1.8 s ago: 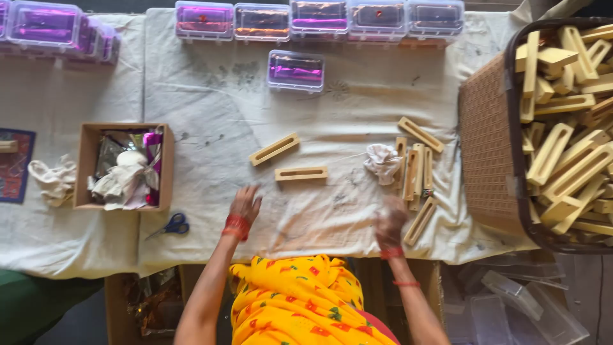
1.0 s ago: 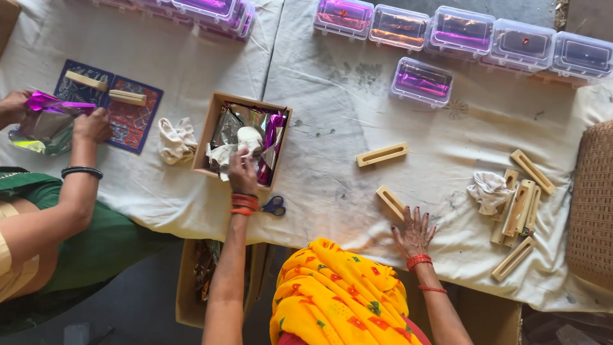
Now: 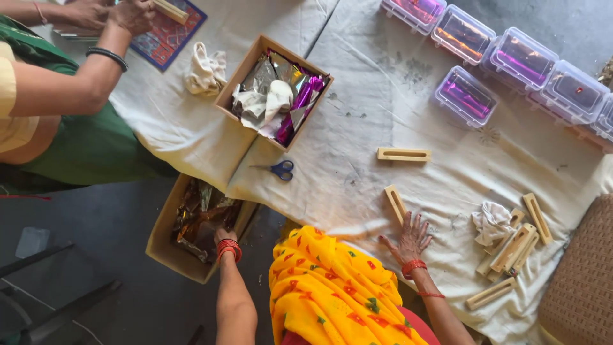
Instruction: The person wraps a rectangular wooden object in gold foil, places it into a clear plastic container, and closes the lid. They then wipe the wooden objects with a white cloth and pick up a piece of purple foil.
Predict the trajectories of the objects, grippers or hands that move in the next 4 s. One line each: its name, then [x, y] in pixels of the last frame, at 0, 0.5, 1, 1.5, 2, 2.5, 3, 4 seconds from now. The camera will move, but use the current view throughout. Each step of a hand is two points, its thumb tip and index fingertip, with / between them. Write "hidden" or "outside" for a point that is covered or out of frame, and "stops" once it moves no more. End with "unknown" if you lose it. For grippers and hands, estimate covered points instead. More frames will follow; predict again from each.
slotted wooden block: [396, 204] [396, 204] [396, 204] [396, 204] hidden hidden hidden [396, 183]
slotted wooden block: [403, 154] [403, 154] [403, 154] [403, 154] [403, 154] [403, 154] [403, 154] [407, 176]
gold foil sheet: hidden hidden hidden [269, 166] [413, 233] [399, 224] [382, 221] [345, 239]
left hand: [231, 231]/[226, 228] [216, 213]/[214, 216] [213, 222]/[212, 228] [282, 182]/[282, 181] [394, 213]/[382, 208] [385, 210]/[379, 203] [403, 229]/[397, 203] [336, 210]/[347, 211]
right hand: [378, 238]/[409, 210] [388, 242]/[410, 224] [383, 240]/[404, 222] [381, 236]/[398, 219] [446, 234]/[425, 216] [425, 229]/[431, 220] [406, 228]/[406, 216] [392, 182]/[384, 162]

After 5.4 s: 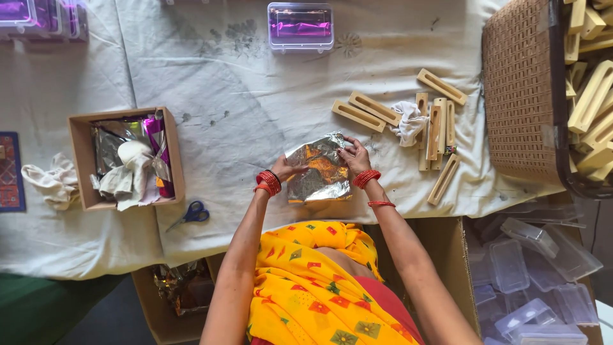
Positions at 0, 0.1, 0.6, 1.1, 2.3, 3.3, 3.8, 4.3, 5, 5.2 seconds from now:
slotted wooden block: [358, 117] [358, 117] [358, 117] [358, 117] [358, 117] [362, 132] [338, 139] [317, 148] [315, 154] [316, 157]
left hand: [303, 166]/[296, 162] [301, 160]/[289, 168] [293, 142]/[292, 138] [294, 136]/[294, 132] [311, 156]/[329, 144] [314, 160]/[332, 147] [313, 165]/[327, 148] [312, 170]/[302, 140] [297, 171]/[286, 152] [296, 171]/[287, 152]
right hand: [338, 151]/[340, 138] [337, 149]/[340, 135] [339, 140]/[341, 123] [340, 142]/[352, 124] [313, 184]/[319, 160] [361, 156]/[366, 145] [337, 154]/[340, 145] [334, 149]/[330, 144] [337, 150]/[333, 146] [337, 148]/[337, 150]

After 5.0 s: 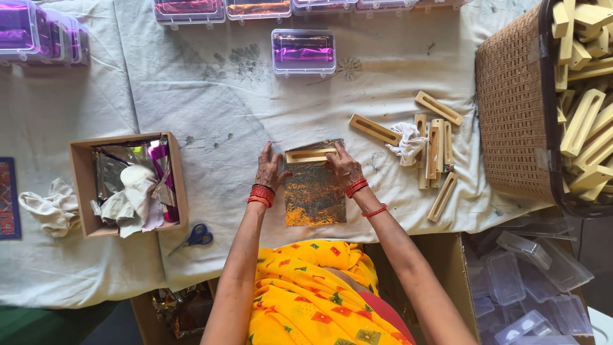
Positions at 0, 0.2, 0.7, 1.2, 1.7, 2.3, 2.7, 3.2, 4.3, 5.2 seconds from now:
slotted wooden block: [374, 129] [374, 129] [374, 129] [374, 129] [367, 148] [368, 153] [312, 159] [309, 153] [316, 156] [315, 159]
left hand: [291, 174]/[281, 156] [291, 175]/[282, 156] [292, 172]/[284, 152] [292, 167]/[288, 148] [292, 167]/[289, 146] [290, 165]/[287, 145] [290, 165]/[287, 146] [291, 165]/[287, 143] [291, 163]/[290, 145] [292, 146]/[292, 142]
right hand: [332, 154]/[327, 150] [332, 152]/[332, 154] [329, 155]/[330, 157] [334, 149]/[336, 144] [383, 159]/[385, 147] [369, 167]/[378, 157] [332, 169]/[329, 153] [329, 160]/[323, 146] [345, 163]/[338, 145] [341, 163]/[337, 148]

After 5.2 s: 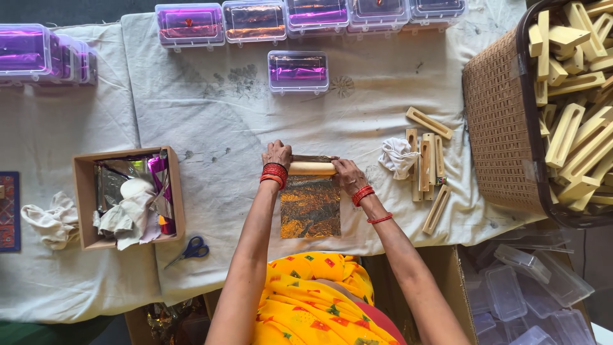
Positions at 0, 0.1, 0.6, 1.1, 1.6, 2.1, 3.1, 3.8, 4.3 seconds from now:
left hand: [289, 157]/[289, 153] [288, 156]/[289, 154] [291, 155]/[289, 155] [290, 160]/[289, 159] [294, 173]/[293, 164] [293, 172]/[295, 165] [289, 172]/[295, 167] [307, 166]/[305, 165] [306, 169]/[303, 165]
right hand: [338, 173]/[333, 159] [337, 173]/[332, 160] [336, 176]/[332, 161] [337, 175]/[333, 160] [332, 178]/[334, 157] [328, 175]/[321, 148] [335, 168]/[327, 163] stops

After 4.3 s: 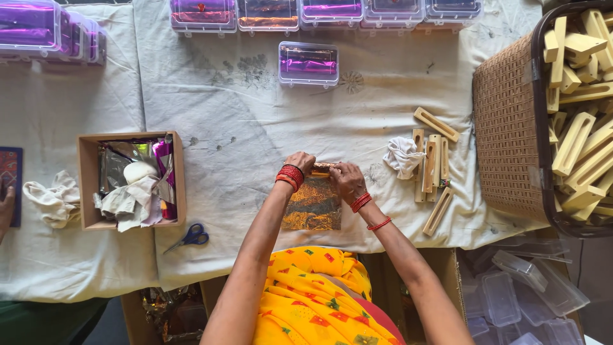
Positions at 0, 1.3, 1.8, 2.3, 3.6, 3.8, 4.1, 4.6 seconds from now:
left hand: [309, 169]/[307, 166] [307, 171]/[312, 160] [302, 171]/[302, 164] [296, 172]/[302, 166] [301, 185]/[302, 171] [301, 183]/[303, 170] [299, 181]/[304, 171] [303, 193]/[306, 173]
right hand: [331, 176]/[331, 168] [328, 172]/[325, 166] [329, 173]/[324, 167] [328, 188]/[332, 160] [323, 182]/[320, 173] [321, 187]/[321, 176] [324, 182]/[319, 168] [325, 184]/[321, 179]

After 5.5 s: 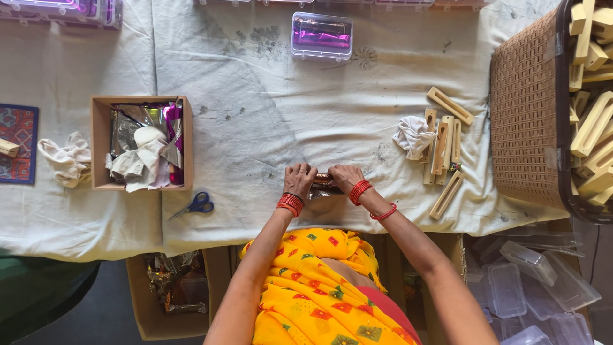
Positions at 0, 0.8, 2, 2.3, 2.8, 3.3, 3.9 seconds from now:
gold foil sheet: [322, 185] [320, 196] [313, 198] [314, 193] [320, 171] [317, 176] [328, 167]
clear plastic lidded container with purple foil rolls: [322, 36] [322, 36] [322, 36] [322, 36] [322, 36] [320, 23] [328, 112]
left hand: [308, 182]/[313, 173] [306, 194]/[309, 187] [299, 199]/[302, 194] [298, 194]/[304, 188] [301, 175]/[305, 170] [296, 182]/[301, 175] [311, 176]/[308, 162]
right hand: [331, 182]/[332, 176] [328, 195]/[330, 185] [322, 206]/[321, 186] [324, 200]/[322, 185] [337, 90]/[336, 77] [336, 59]/[334, 52] [343, 127]/[346, 128]

